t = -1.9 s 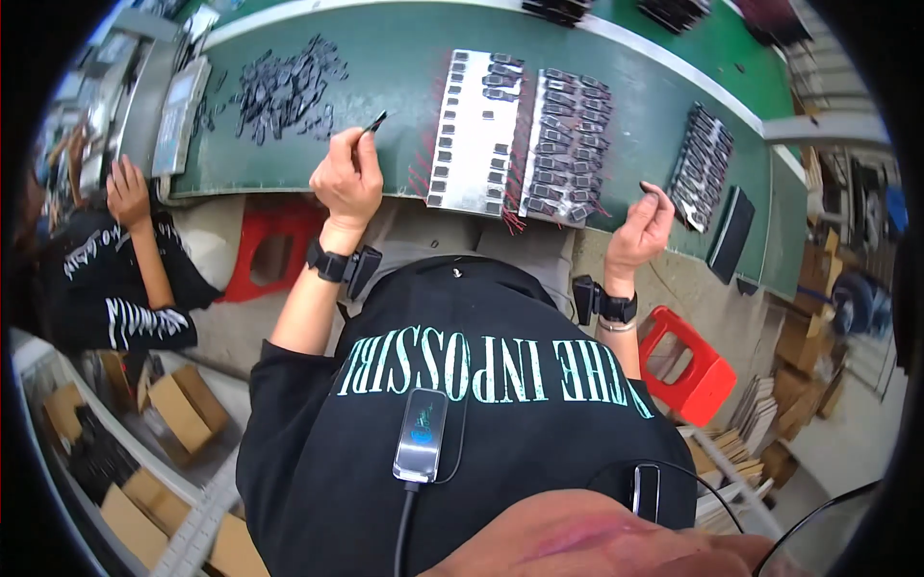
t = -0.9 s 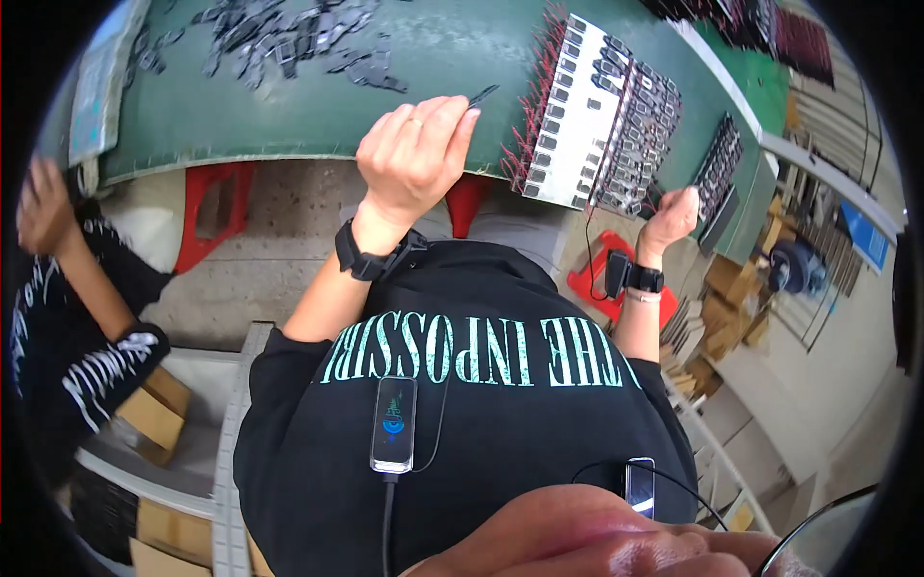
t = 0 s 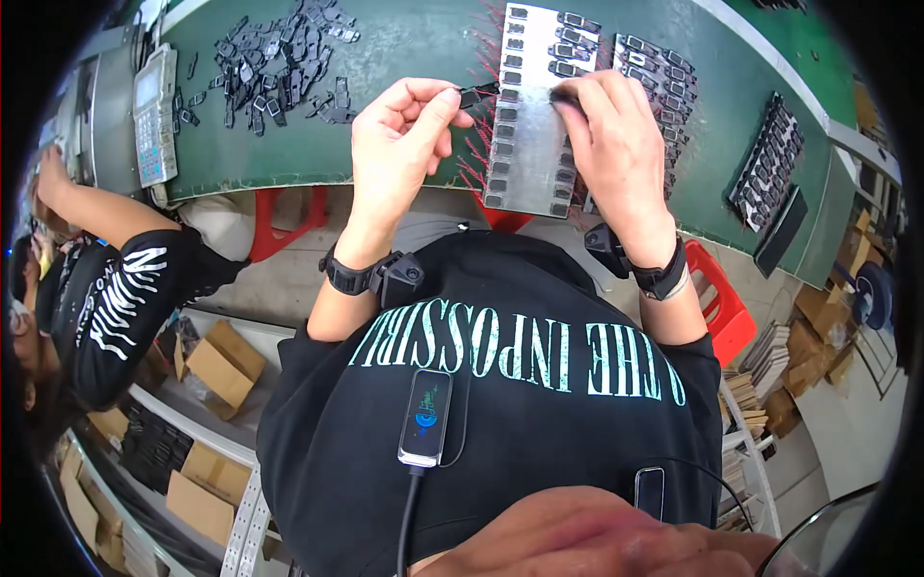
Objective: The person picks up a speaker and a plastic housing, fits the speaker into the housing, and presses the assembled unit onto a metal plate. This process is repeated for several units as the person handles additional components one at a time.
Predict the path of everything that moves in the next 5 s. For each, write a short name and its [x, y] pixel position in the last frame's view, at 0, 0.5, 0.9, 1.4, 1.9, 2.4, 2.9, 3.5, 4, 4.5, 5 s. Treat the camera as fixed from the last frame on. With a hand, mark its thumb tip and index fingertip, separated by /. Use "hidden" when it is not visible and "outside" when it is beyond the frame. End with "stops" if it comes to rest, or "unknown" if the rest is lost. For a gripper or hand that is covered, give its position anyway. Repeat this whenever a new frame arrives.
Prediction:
black plastic speaker housing: [478, 94] [543, 92] [555, 87] [518, 76] stops
small black wired speaker: [560, 97] [679, 163] [642, 172] [508, 126] [490, 135] [457, 138] [443, 131] [446, 134] [453, 134] [417, 130] [404, 139]
black plastic speaker housing: [338, 115] [338, 115] [338, 115] [335, 106] [389, 122] [393, 128] [433, 133] [444, 135] [428, 122] [365, 98] [365, 98]
left hand: [451, 97]/[459, 95] [532, 92]/[527, 78] [540, 98]/[541, 87] [322, 122]/[323, 110] [381, 129]/[376, 120] [391, 137]/[382, 121] [425, 139]/[440, 115] [431, 137]/[452, 115] [411, 123]/[428, 101] [396, 142]/[402, 127] [387, 146]/[389, 135]
right hand: [568, 109]/[566, 90] [674, 175]/[684, 160] [641, 183]/[650, 163] [536, 135]/[535, 110] [511, 147]/[513, 123] [481, 144]/[481, 120] [459, 135]/[461, 115] [465, 141]/[465, 125] [466, 137]/[469, 122] [433, 134]/[434, 112] [424, 141]/[420, 125]

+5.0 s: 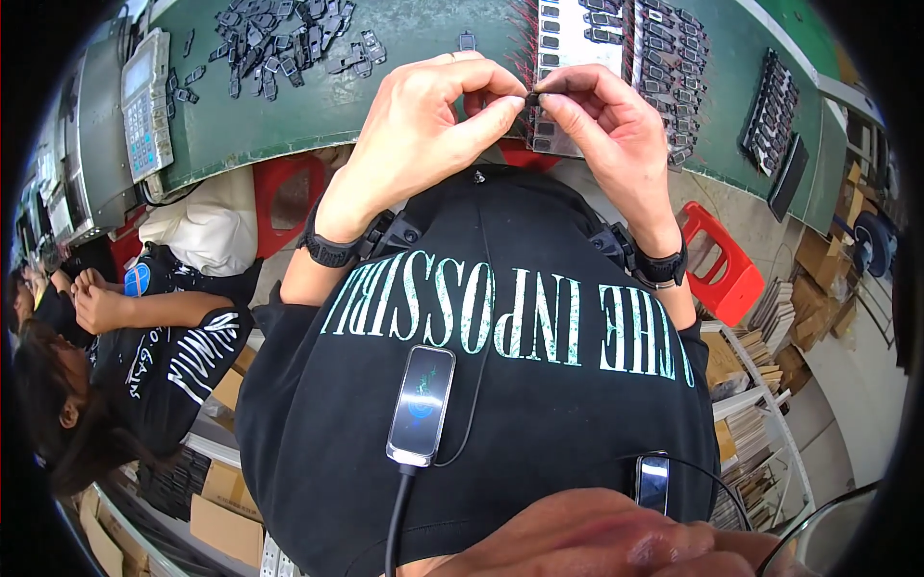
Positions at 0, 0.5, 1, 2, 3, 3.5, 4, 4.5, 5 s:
small black wired speaker: [533, 100] [543, 124] [553, 129] [533, 158] [526, 113] [535, 109] [552, 91] [649, 89] [662, 130]
black plastic speaker housing: [466, 42] [466, 42] [466, 42] [466, 42] [466, 42] [466, 42] [466, 42] [466, 42] [493, 63]
left hand: [513, 107]/[507, 94] [524, 124]/[517, 124] [527, 112]/[528, 103] [516, 153]/[511, 149] [512, 120]/[517, 123] [516, 116]/[515, 121] [508, 101]/[504, 113] [440, 147]/[431, 137] [472, 54]/[491, 39]
right hand: [550, 105]/[542, 86] [560, 125]/[546, 104] [568, 125]/[556, 91] [542, 153]/[556, 130] [546, 116]/[539, 99] [551, 116]/[547, 91] [568, 90]/[545, 75] [663, 95]/[647, 72] [678, 137]/[663, 112]

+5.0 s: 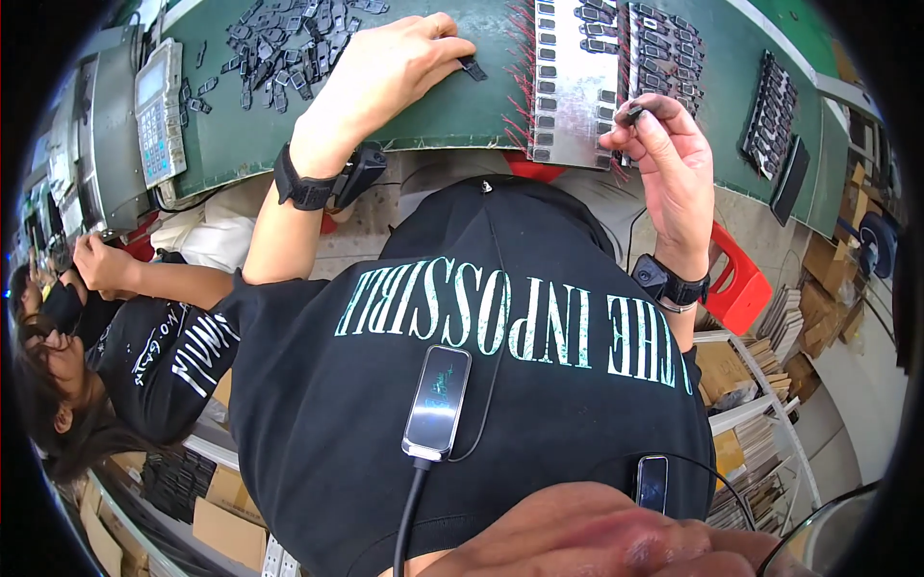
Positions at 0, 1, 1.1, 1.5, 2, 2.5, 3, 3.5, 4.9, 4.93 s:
small black wired speaker: [634, 115] [537, 77] [534, 78] [525, 90] [533, 96] [537, 104] [534, 98] [535, 98] [584, 55] [584, 55]
black plastic speaker housing: [472, 68] [508, 82] [514, 81] [520, 93] [530, 98] [534, 105] [530, 98] [532, 97] [587, 55] [587, 55]
small black wired speaker: [606, 97] hidden hidden hidden hidden hidden hidden hidden [628, 81] [632, 81]
left hand: [453, 61]/[469, 46] [493, 102]/[497, 69] [503, 100]/[507, 68] [518, 110]/[520, 74] [517, 112]/[523, 79] [526, 118]/[530, 92] [517, 106]/[519, 92] [524, 104]/[523, 80] [369, 67]/[357, 55] [377, 67]/[365, 55]
right hand: [650, 119]/[633, 98] [552, 82]/[547, 66] [553, 80]/[549, 63] [551, 97]/[542, 80] [552, 97]/[542, 76] [553, 108]/[547, 85] [553, 110]/[543, 87] [552, 99]/[560, 78] [621, 95]/[620, 77] [622, 94]/[624, 78]

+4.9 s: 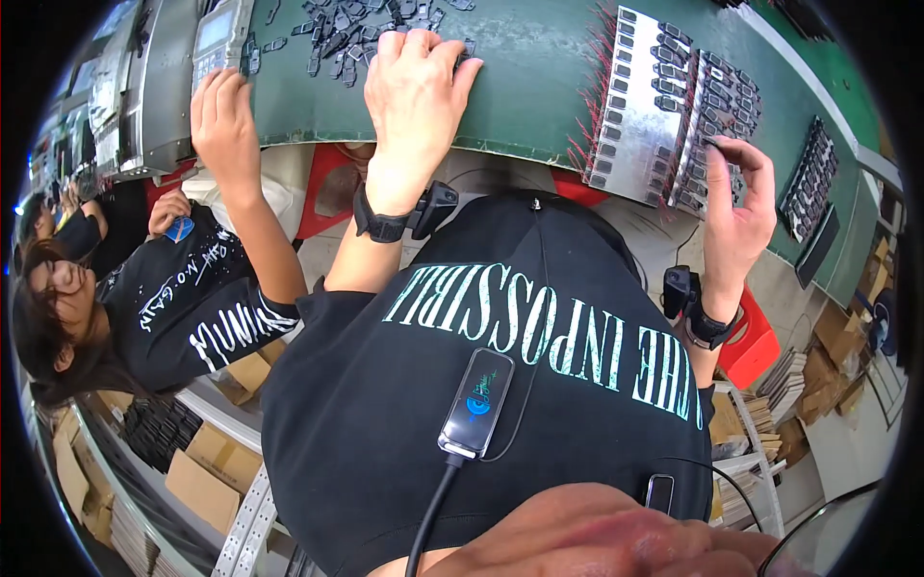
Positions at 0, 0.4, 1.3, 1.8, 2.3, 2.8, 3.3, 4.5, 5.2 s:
small black wired speaker: [709, 140] [685, 150] [609, 132] [572, 104] [585, 110] [609, 120] [654, 147] [737, 156] [741, 163]
black plastic speaker housing: [463, 56] [514, 71] [604, 133] [568, 102] [583, 109] [606, 119] [653, 149] [741, 159] [744, 166]
left hand: [467, 65]/[457, 50] [499, 80]/[492, 57] [591, 138]/[600, 108] [564, 116]/[568, 89] [574, 122]/[576, 106] [581, 120]/[582, 105] [627, 148]/[631, 122] [665, 169]/[673, 159] [635, 147]/[639, 136]
right hand: [702, 154]/[708, 139] [686, 166]/[689, 142] [624, 138]/[620, 119] [590, 113]/[589, 98] [596, 122]/[596, 98] [623, 128]/[616, 106] [656, 149]/[649, 131] [736, 154]/[741, 144] [740, 166]/[742, 153]

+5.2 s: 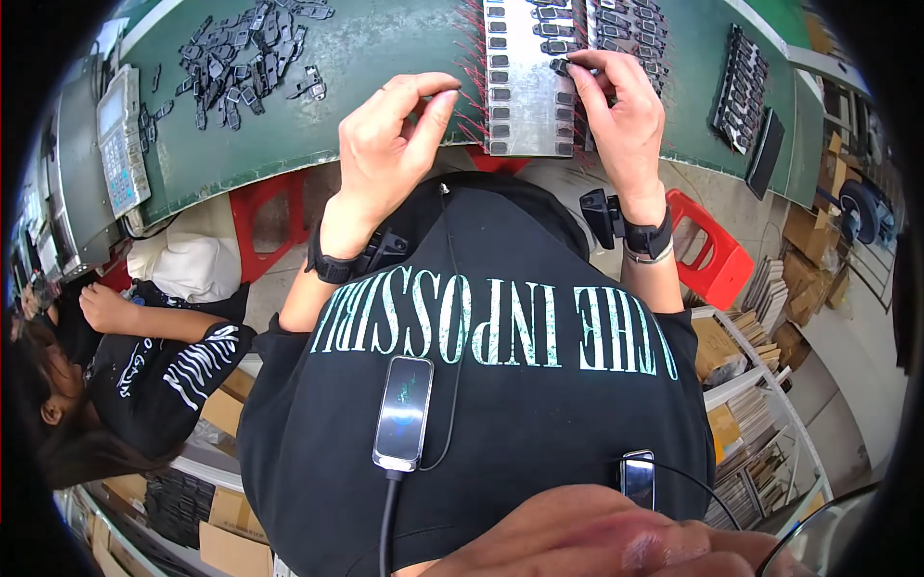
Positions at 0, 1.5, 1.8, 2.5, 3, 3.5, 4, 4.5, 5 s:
small black wired speaker: [563, 100] [570, 102] [575, 90] [506, 86] [509, 91] [545, 102] [500, 119] [521, 118] [515, 103]
black plastic speaker housing: hidden [317, 82] [358, 77] [409, 87] [407, 139] [416, 141] [436, 114] [419, 81] [488, 109]
left hand: [446, 97]/[445, 87] [304, 91]/[299, 81] [356, 89]/[348, 79] [402, 102]/[393, 78] [410, 80]/[406, 68] [408, 148]/[406, 124] [429, 126]/[426, 115] [415, 102]/[411, 90] [476, 125]/[473, 105]
right hand: [579, 73]/[578, 60] [579, 109]/[579, 92] [586, 102]/[591, 86] [530, 89]/[519, 75] [529, 94]/[512, 83] [561, 104]/[548, 88] [520, 115]/[507, 102] [538, 119]/[528, 104] [532, 104]/[520, 87]

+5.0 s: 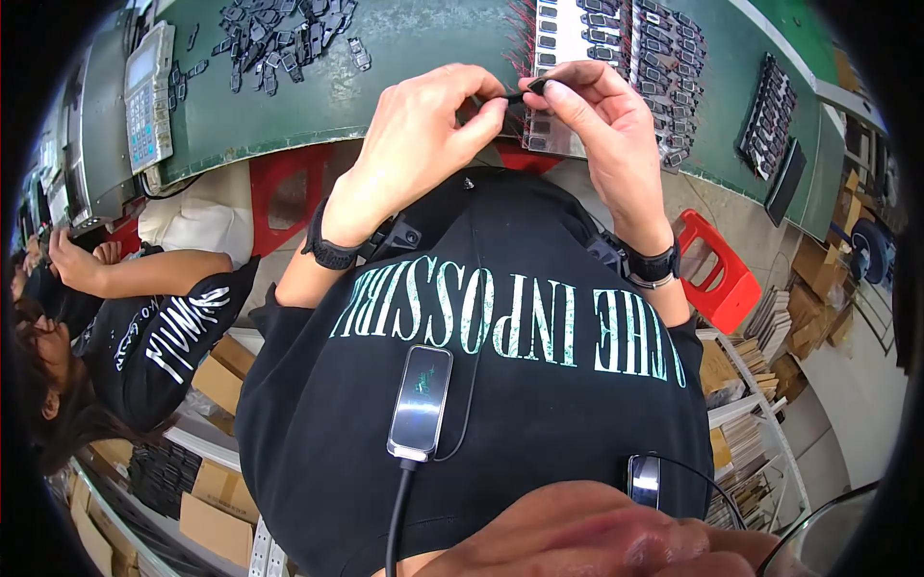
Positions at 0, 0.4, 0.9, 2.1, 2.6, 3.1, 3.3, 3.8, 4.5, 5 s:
small black wired speaker: [539, 87] [538, 84] [513, 92] [478, 84] [483, 85] [482, 83] [479, 82] [472, 83] [485, 80] [540, 58]
black plastic speaker housing: [511, 97] [516, 99] [510, 94] [478, 86] [483, 87] [482, 83] [479, 84] [472, 84] [484, 82] [544, 60]
left hand: [499, 109]/[498, 91] [503, 112]/[516, 82] [496, 96]/[512, 77] [461, 86]/[467, 81] [462, 85]/[470, 84] [462, 84]/[469, 80] [461, 84]/[467, 81] [456, 86]/[460, 82] [473, 89]/[469, 79] [461, 71]/[462, 58]
right hand: [554, 92]/[543, 75] [554, 89]/[543, 73] [535, 100]/[528, 84] [497, 91]/[496, 76] [503, 83]/[498, 73] [501, 80]/[494, 70] [496, 81]/[491, 73] [490, 79]/[489, 69] [507, 85]/[499, 71] [563, 68]/[563, 56]

